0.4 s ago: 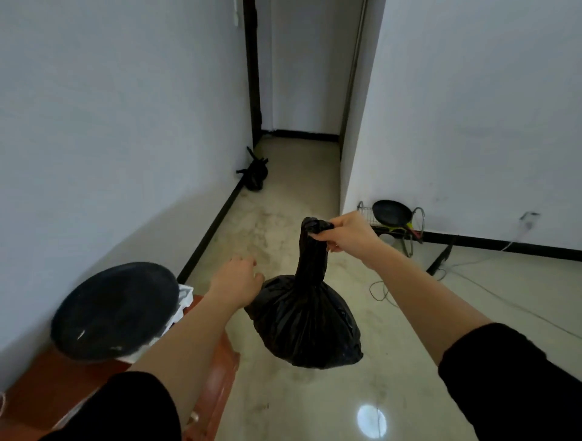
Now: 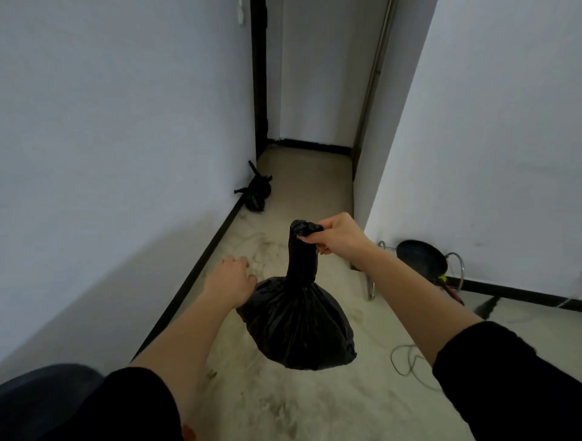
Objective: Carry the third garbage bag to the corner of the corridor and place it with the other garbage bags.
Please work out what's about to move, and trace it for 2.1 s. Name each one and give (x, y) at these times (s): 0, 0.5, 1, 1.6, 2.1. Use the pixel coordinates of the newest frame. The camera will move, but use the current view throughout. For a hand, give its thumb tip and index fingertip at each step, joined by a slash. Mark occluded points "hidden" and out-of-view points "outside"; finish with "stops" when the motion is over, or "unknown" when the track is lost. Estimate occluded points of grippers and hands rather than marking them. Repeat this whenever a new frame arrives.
tied black garbage bag: (298, 316) (286, 189) (266, 148) (255, 145) (247, 169)
left hand: (253, 271)/(247, 260) (254, 172)/(249, 170) (245, 137)/(244, 134) (238, 135)/(236, 131) (227, 154)/(227, 147)
right hand: (301, 238)/(309, 246) (284, 150)/(287, 154) (267, 126)/(271, 131) (253, 138)/(256, 142) (248, 166)/(251, 167)

